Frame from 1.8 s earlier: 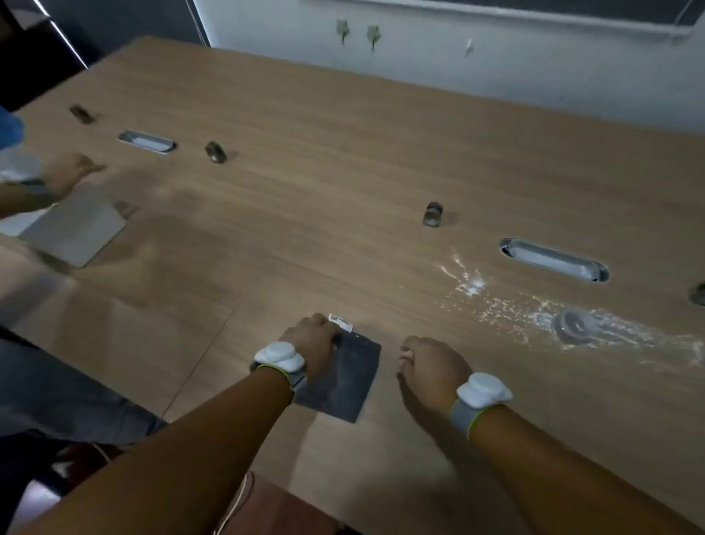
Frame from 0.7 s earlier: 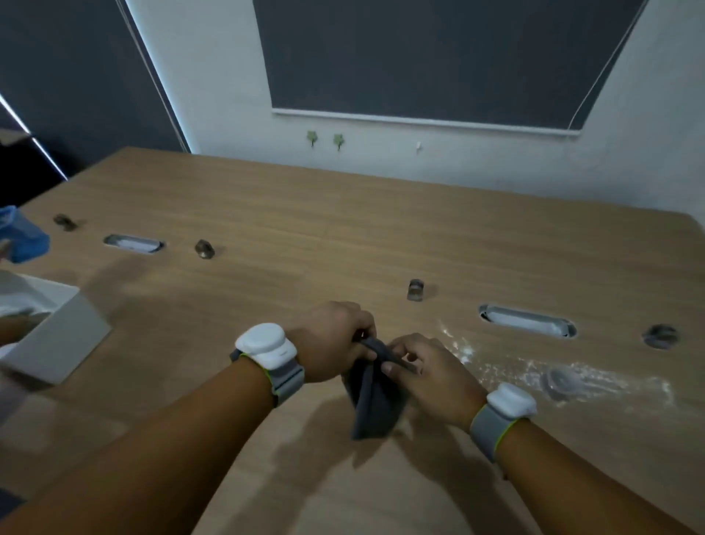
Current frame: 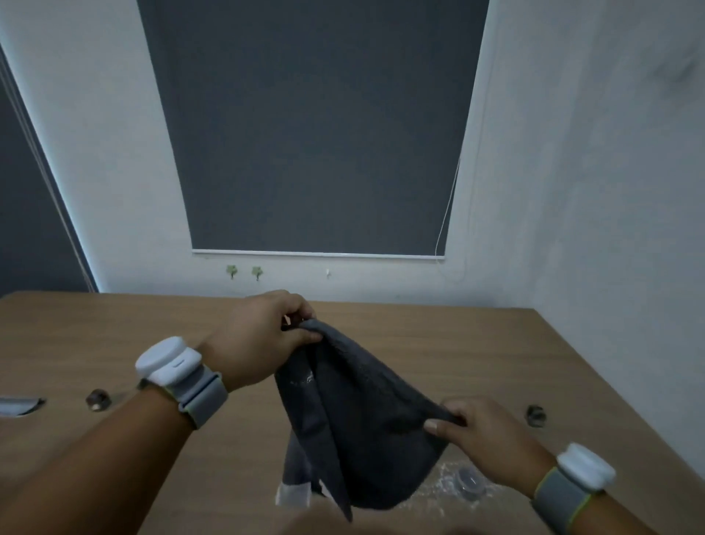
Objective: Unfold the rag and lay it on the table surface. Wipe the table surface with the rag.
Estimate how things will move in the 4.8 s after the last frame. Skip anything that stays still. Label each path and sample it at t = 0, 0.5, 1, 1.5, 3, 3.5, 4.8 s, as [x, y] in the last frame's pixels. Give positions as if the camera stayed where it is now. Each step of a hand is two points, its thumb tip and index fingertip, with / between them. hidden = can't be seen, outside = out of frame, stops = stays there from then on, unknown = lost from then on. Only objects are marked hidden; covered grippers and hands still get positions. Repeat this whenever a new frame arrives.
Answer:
dark gray rag: [355, 425] [411, 430] [385, 525] [378, 468] [369, 465] [365, 529] [376, 528]
left hand: [316, 332]/[313, 330] [310, 380]/[311, 376] [301, 451]/[298, 450] [326, 418]/[323, 400] [360, 450]/[352, 428] [354, 517]/[343, 486] [362, 528]/[350, 493]
right hand: [425, 426]/[451, 443] [482, 382]/[474, 385] [473, 452]/[469, 464] [427, 422]/[430, 412] [376, 449]/[382, 428] [374, 523]/[381, 493] [385, 529]/[391, 493]

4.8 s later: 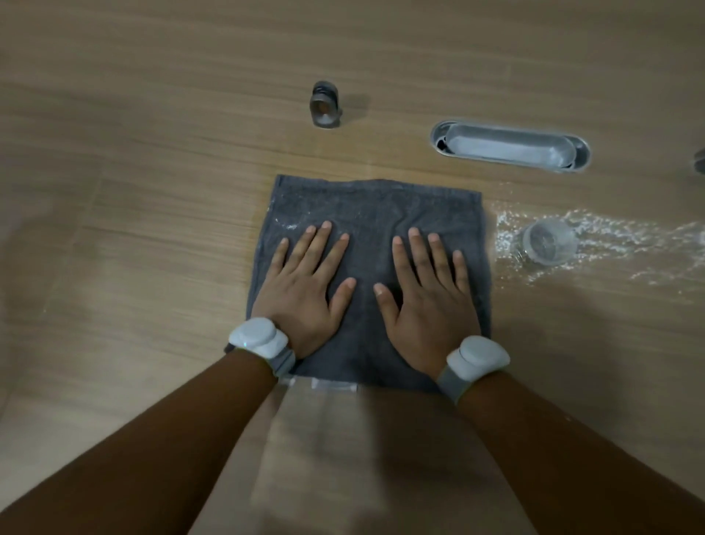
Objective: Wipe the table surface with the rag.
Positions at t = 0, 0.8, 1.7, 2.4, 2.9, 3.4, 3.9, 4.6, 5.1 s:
dark gray rag: [370, 281] [341, 289] [275, 245] [238, 171] [348, 211] [354, 237] [389, 224] [374, 319] [399, 290]
left hand: [348, 280]/[339, 234] [315, 281]/[313, 238] [253, 233]/[251, 194] [217, 159]/[208, 126] [326, 208]/[319, 171] [334, 238]/[325, 198] [373, 215]/[366, 176] [358, 319]/[351, 273] [375, 292]/[363, 247]
right hand: [383, 285]/[403, 242] [354, 298]/[386, 261] [279, 258]/[312, 225] [245, 173]/[273, 141] [359, 205]/[394, 169] [374, 252]/[406, 216] [410, 213]/[446, 181] [396, 314]/[427, 268] [419, 304]/[450, 263]

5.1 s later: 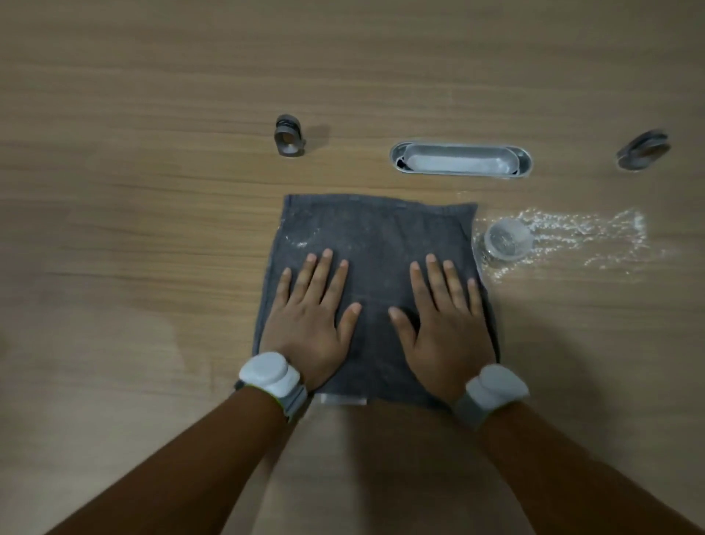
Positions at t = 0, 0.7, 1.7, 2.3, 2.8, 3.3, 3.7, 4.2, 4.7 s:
dark gray rag: [377, 298] [310, 274] [151, 364] [243, 288] [340, 320] [392, 373] [378, 312] [373, 246] [380, 210]
left hand: [353, 302]/[337, 262] [280, 286]/[274, 248] [123, 367]/[118, 319] [213, 297]/[201, 256] [321, 323]/[305, 276] [372, 382]/[346, 334] [361, 310]/[342, 265] [356, 247]/[340, 210] [365, 194]/[350, 162]
right hand: [397, 308]/[421, 267] [322, 277]/[358, 243] [153, 389]/[189, 334] [256, 299]/[287, 258] [355, 325]/[378, 280] [418, 388]/[428, 335] [391, 316]/[406, 273] [391, 243]/[420, 214] [394, 191]/[425, 163]

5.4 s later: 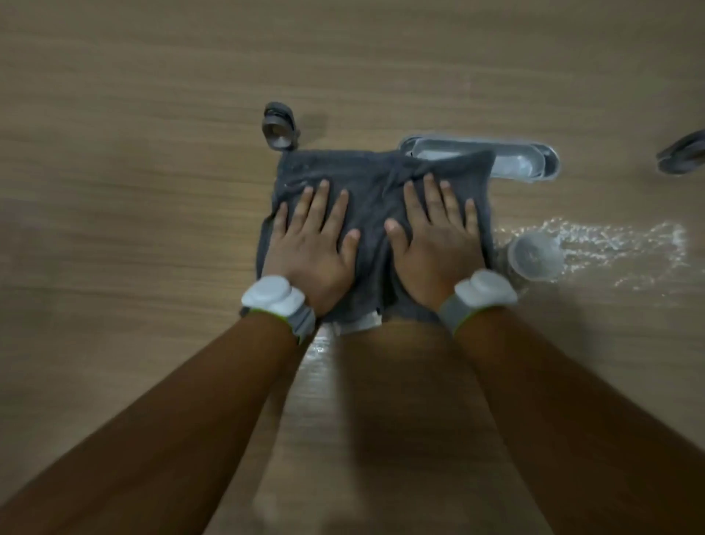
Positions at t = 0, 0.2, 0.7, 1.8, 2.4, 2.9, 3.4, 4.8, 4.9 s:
dark gray rag: [376, 235] [376, 231] [377, 361] [350, 250] [312, 301] [333, 352] [375, 298] [405, 271] [403, 303]
left hand: [353, 229]/[338, 191] [348, 231]/[330, 194] [348, 370]/[330, 316] [322, 249]/[305, 208] [286, 300]/[269, 254] [304, 371]/[284, 319] [357, 298]/[334, 251] [385, 274]/[362, 231] [379, 311]/[358, 264]
right hand: [393, 222]/[414, 184] [396, 227]/[418, 191] [393, 374]/[418, 324] [370, 247]/[400, 209] [334, 295]/[362, 250] [360, 374]/[389, 320] [403, 298]/[423, 249] [427, 275]/[453, 235] [421, 325]/[448, 279]

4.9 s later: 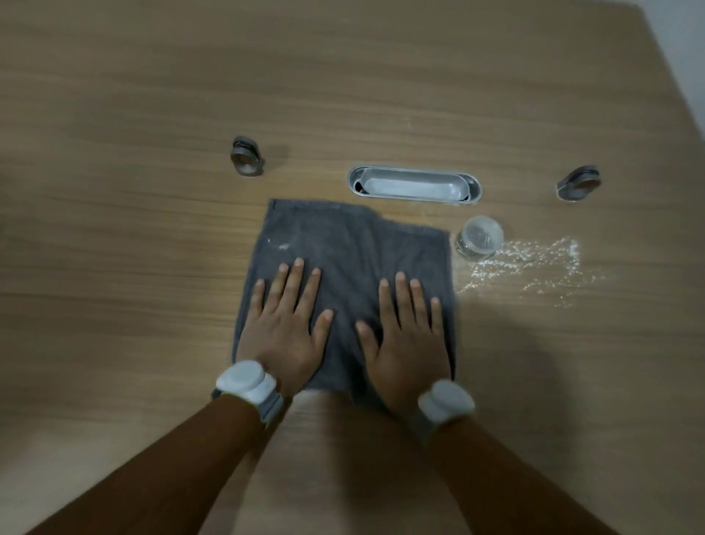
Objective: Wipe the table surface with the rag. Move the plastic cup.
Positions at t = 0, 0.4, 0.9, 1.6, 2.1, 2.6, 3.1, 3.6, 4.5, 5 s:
dark gray rag: [348, 303] [338, 375] [344, 294] [349, 320] [349, 320] [349, 320] [349, 320] [349, 320] [343, 317] [352, 320]
small clear plastic cup: [479, 238] [479, 238] [479, 238] [479, 238] [474, 237] [459, 240] [325, 233] [202, 250] [192, 256] [192, 256]
left hand: [327, 309]/[311, 270] [315, 382]/[300, 336] [321, 304]/[303, 265] [456, 236]/[449, 209] [474, 248]/[466, 226] [454, 254]/[449, 229] [302, 250]/[305, 223] [173, 265]/[179, 240] [240, 263]/[244, 224] [328, 303]/[316, 264]
right hand: [364, 322]/[388, 284] [356, 383]/[378, 334] [363, 307]/[386, 268] [513, 248]/[526, 216] [496, 251]/[490, 233] [480, 261]/[470, 238] [329, 256]/[331, 228] [210, 265]/[214, 247] [318, 261]/[330, 239] [366, 310]/[390, 273]

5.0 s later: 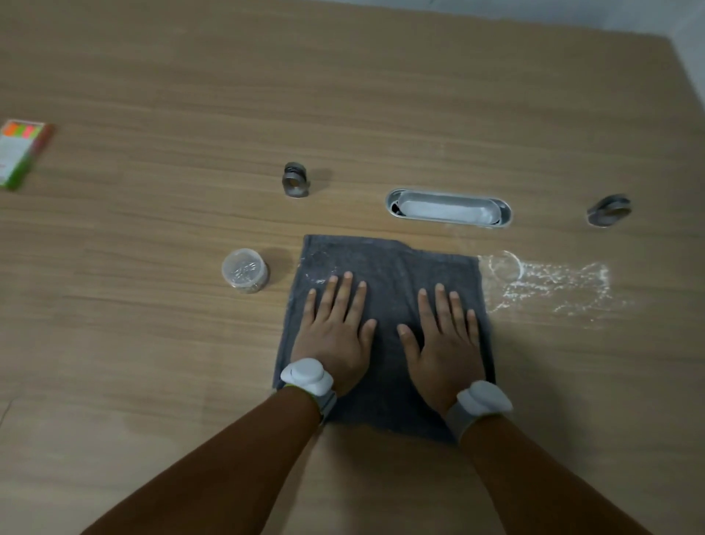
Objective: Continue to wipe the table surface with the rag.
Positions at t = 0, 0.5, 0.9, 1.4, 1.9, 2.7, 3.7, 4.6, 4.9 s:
dark gray rag: [387, 334] [398, 269] [413, 339] [462, 273] [475, 362] [506, 311] [531, 261] [509, 224] [528, 274]
left hand: [369, 318]/[356, 280] [384, 255]/[370, 223] [400, 328]/[382, 292] [459, 257]/[441, 225] [477, 349]/[451, 315] [511, 301]/[485, 265] [538, 248]/[511, 219] [514, 206]/[496, 181] [534, 255]/[517, 225]
right hand: [404, 326]/[425, 292] [415, 252]/[439, 223] [437, 333]/[457, 297] [488, 254]/[508, 225] [511, 354]/[524, 316] [541, 304]/[553, 269] [561, 255]/[568, 224] [538, 210]/[547, 184] [572, 269]/[581, 241]

